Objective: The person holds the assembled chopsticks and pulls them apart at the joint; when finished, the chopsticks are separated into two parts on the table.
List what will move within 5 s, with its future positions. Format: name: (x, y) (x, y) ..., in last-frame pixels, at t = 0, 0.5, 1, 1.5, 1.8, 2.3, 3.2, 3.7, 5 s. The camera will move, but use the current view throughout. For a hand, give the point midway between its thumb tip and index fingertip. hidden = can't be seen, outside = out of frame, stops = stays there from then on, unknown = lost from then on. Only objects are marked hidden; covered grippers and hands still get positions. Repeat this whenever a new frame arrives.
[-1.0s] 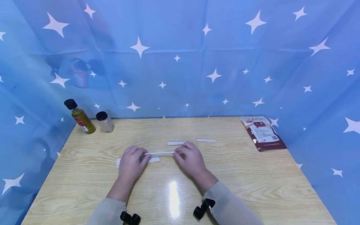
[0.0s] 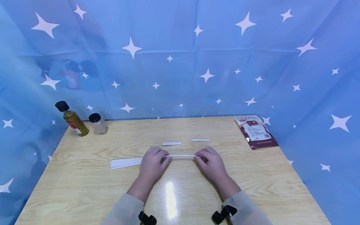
white chopstick half: (172, 156) (174, 159) (174, 159) (173, 155) (173, 156) (174, 156) (174, 152) (176, 149) (173, 146)
white chopstick half: (191, 156) (193, 157) (193, 157) (195, 154) (195, 155) (195, 153) (200, 147) (200, 144) (200, 141)
left hand: (174, 157) (178, 160) (178, 160) (175, 157) (175, 157) (177, 157) (177, 152) (178, 148) (173, 146)
right hand: (199, 157) (199, 158) (198, 158) (201, 155) (201, 155) (201, 153) (205, 147) (206, 144) (205, 140)

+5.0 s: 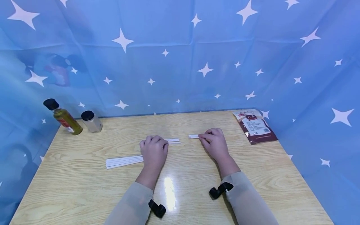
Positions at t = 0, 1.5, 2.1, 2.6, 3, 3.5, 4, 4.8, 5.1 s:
left hand: (171, 143) (170, 141) (169, 142) (169, 142) (169, 142) (168, 142) (167, 144) (155, 147) (148, 148)
right hand: (204, 137) (204, 137) (204, 140) (204, 140) (205, 140) (204, 138) (203, 137) (181, 142) (177, 142)

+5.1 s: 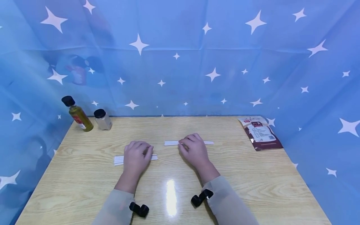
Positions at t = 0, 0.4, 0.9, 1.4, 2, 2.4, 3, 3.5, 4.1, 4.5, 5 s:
left hand: (155, 147) (145, 147) (137, 150) (140, 154) (141, 156) (140, 156) (141, 155) (139, 152) stops
right hand: (183, 143) (172, 148) (157, 152) (157, 154) (156, 156) (156, 156) (158, 155) (159, 152) stops

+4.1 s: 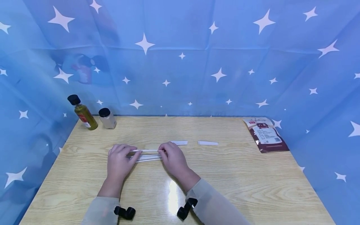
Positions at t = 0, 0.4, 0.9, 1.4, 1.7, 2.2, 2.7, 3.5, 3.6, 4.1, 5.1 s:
white chopstick half: (139, 151) (139, 149) (140, 150) (143, 151) (147, 152) (153, 152) (160, 151) (181, 152) (185, 152) (187, 153) (181, 149)
white chopstick half: (157, 151) (158, 150) (159, 150) (161, 152) (164, 152) (171, 151) (177, 152) (198, 152) (202, 153) (203, 154) (204, 150)
left hand: (143, 150) (143, 149) (145, 150) (148, 151) (152, 152) (158, 152) (165, 153) (186, 153) (190, 153) (192, 154) (187, 150)
right hand: (163, 151) (164, 150) (163, 151) (165, 153) (168, 154) (175, 152) (182, 153) (201, 153) (206, 153) (205, 155) (209, 151)

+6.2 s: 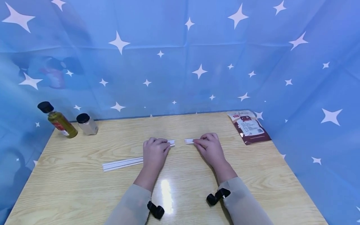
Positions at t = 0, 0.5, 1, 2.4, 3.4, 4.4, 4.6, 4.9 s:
left hand: (175, 145) (174, 145) (172, 143) (169, 142) (166, 144) (140, 155) (135, 157) (128, 160)
right hand: (199, 143) (198, 143) (200, 140) (197, 139) (188, 144) (167, 153) (161, 153) (149, 156)

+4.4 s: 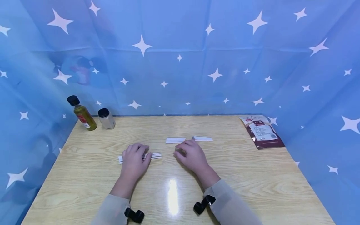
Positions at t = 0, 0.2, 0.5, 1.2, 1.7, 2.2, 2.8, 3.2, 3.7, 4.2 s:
white two-piece chopstick: hidden (143, 154) (143, 154) (142, 155) (143, 155) (145, 153) (145, 153) (146, 152) (151, 152) (159, 151)
left hand: (154, 151) (149, 153) (143, 155) (144, 156) (144, 155) (142, 154) (141, 154) (142, 152) (147, 153) (154, 151)
right hand: (179, 151) (174, 151) (162, 153) (157, 155) (159, 155) (159, 152) (158, 154) (160, 153) (164, 152) (172, 152)

